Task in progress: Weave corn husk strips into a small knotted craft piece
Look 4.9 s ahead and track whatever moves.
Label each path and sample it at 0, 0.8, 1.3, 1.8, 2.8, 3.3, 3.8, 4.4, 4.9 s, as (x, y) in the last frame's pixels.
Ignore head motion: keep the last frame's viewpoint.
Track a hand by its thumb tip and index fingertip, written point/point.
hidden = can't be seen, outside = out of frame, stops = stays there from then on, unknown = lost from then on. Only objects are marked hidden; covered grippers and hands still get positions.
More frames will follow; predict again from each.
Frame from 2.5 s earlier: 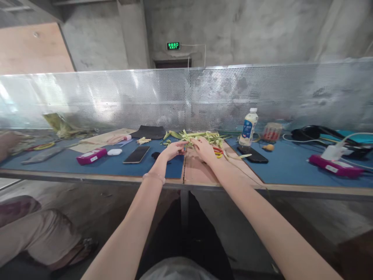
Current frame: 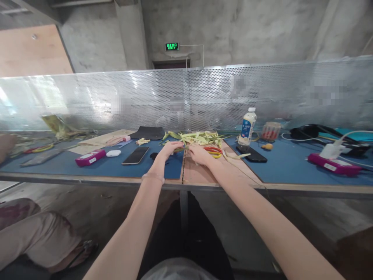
left hand: (182, 144)/(183, 144) (184, 146)/(186, 146) (187, 147)/(189, 147) (191, 148)/(194, 148) (192, 151)/(195, 150) (192, 152)/(196, 150) (192, 153)/(196, 153) stops
right hand: (186, 153)/(186, 150) (185, 156)/(186, 155) (187, 150)/(186, 149) (189, 145)/(188, 144) (194, 141)/(195, 140) (194, 141)/(196, 139) (191, 147)/(192, 143) stops

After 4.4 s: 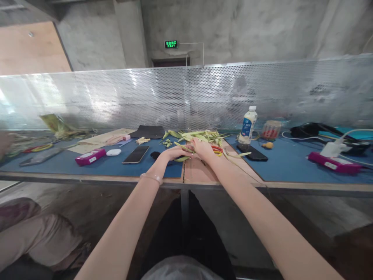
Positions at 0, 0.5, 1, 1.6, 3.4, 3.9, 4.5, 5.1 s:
left hand: (194, 153)/(197, 152) (194, 152)/(196, 153) (192, 151)/(194, 152) (187, 142)/(190, 143) (188, 143)/(190, 143) (187, 140)/(190, 141) (188, 143)/(191, 144) (186, 140)/(189, 141)

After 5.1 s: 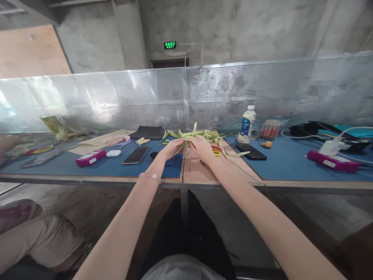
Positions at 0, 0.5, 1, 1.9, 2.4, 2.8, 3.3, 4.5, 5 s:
right hand: (189, 144)/(188, 141) (188, 144)/(189, 141) (190, 144)/(191, 140) (191, 145)/(191, 141) (189, 145)/(190, 143) (189, 145)/(189, 141) (188, 146)/(187, 140) (186, 150)/(187, 147) (185, 154)/(185, 151)

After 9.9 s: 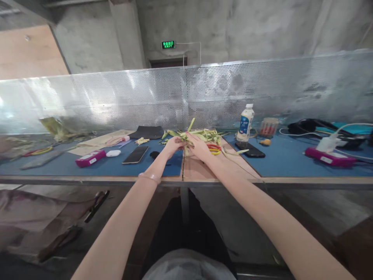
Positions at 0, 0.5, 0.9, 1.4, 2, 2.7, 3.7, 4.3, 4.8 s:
right hand: (185, 144)/(184, 135) (185, 143)/(184, 136) (186, 141)/(185, 135) (187, 140)/(185, 136) (187, 140)/(187, 135) (184, 146)/(184, 143) (188, 141)/(189, 140) (188, 140)/(188, 142) (192, 136)/(194, 132)

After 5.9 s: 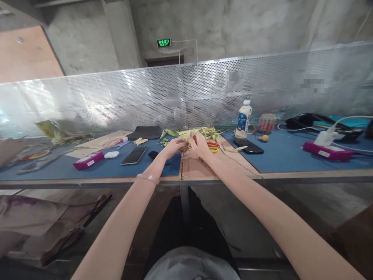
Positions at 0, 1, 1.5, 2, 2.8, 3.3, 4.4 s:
right hand: (188, 138)/(187, 134) (186, 139)/(184, 133) (185, 143)/(183, 136) (185, 144)/(183, 138) (183, 145)/(182, 140) (184, 144)/(184, 140) (186, 139)/(188, 135)

